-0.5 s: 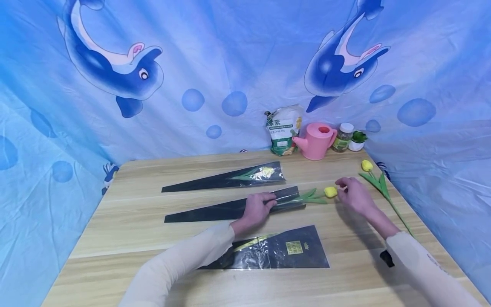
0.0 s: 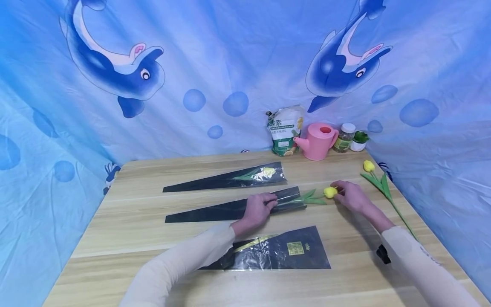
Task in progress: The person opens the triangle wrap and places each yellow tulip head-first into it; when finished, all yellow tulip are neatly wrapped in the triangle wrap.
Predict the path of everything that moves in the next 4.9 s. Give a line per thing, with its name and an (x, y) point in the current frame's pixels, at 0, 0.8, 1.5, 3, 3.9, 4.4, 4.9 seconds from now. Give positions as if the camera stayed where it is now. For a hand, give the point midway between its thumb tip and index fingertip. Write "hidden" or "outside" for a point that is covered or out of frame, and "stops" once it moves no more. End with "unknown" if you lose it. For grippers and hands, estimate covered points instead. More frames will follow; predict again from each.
yellow tulip with green stem: (299, 200) (284, 201) (278, 203) (258, 204) stops
black triangular wrap with gold label: (269, 252) (269, 252) (269, 252) (269, 252) (255, 243) stops
right hand: (330, 192) (314, 194) (306, 196) (313, 193) (326, 212) (327, 215) (325, 219)

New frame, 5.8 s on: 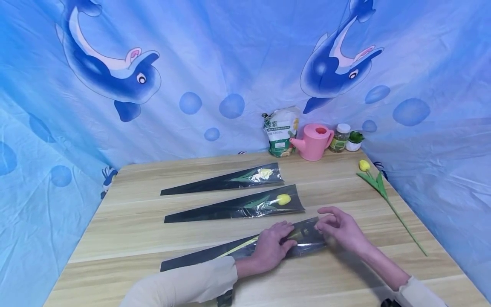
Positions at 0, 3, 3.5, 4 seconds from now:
yellow tulip with green stem: (387, 200) (372, 193) (367, 187) (365, 187)
right hand: (315, 220) (368, 188) (369, 183) (369, 183)

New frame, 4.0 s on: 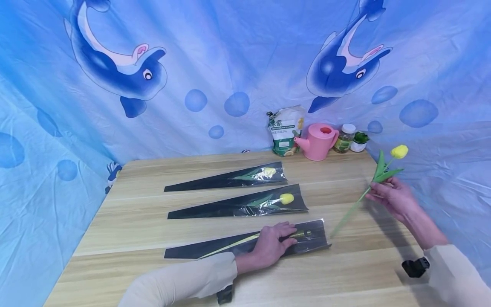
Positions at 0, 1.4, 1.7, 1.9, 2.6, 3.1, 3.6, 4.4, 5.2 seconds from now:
yellow tulip with green stem: (370, 188) (350, 209) (352, 210) (378, 202) (379, 211) (356, 214) (341, 218) (332, 217) (373, 208)
right hand: (375, 184) (355, 206) (358, 207) (383, 201) (383, 209) (359, 213) (342, 217) (334, 220) (377, 209)

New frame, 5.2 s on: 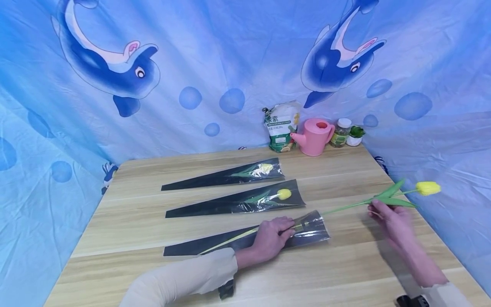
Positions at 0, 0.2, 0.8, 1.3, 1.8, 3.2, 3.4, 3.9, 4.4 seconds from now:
yellow tulip with green stem: (369, 201) (386, 200) (390, 202) (381, 203) (381, 204) (371, 204) (367, 204) (360, 204) (351, 205)
left hand: (292, 229) (291, 229) (290, 230) (301, 234) (299, 234) (296, 225) stops
right hand: (373, 202) (389, 201) (394, 201) (388, 202) (388, 202) (377, 204) (373, 204) (364, 205) (353, 206)

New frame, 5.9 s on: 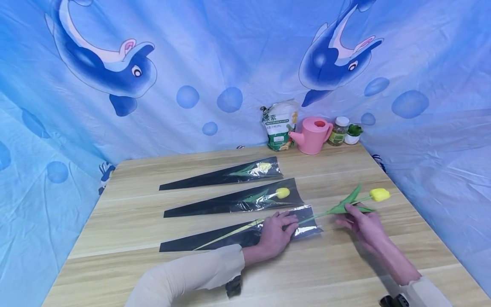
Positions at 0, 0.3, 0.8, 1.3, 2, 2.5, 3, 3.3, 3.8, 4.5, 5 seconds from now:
yellow tulip with green stem: (330, 212) (325, 214) (321, 217) (317, 219) (311, 222) (307, 225) (305, 225) (305, 225) (304, 226) (295, 228) (283, 229)
right hand: (342, 207) (340, 208) (339, 209) (334, 212) (328, 219) (325, 224) (332, 228) (351, 216) (346, 217) (327, 222) (318, 223)

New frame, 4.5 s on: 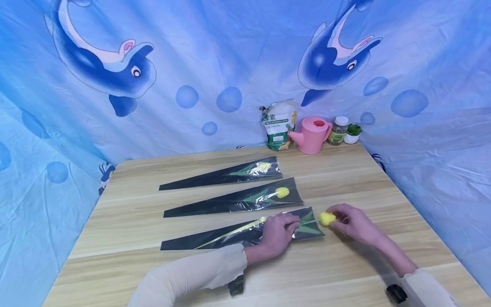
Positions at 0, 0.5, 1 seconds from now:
yellow tulip with green stem: (295, 227) (282, 228) hidden

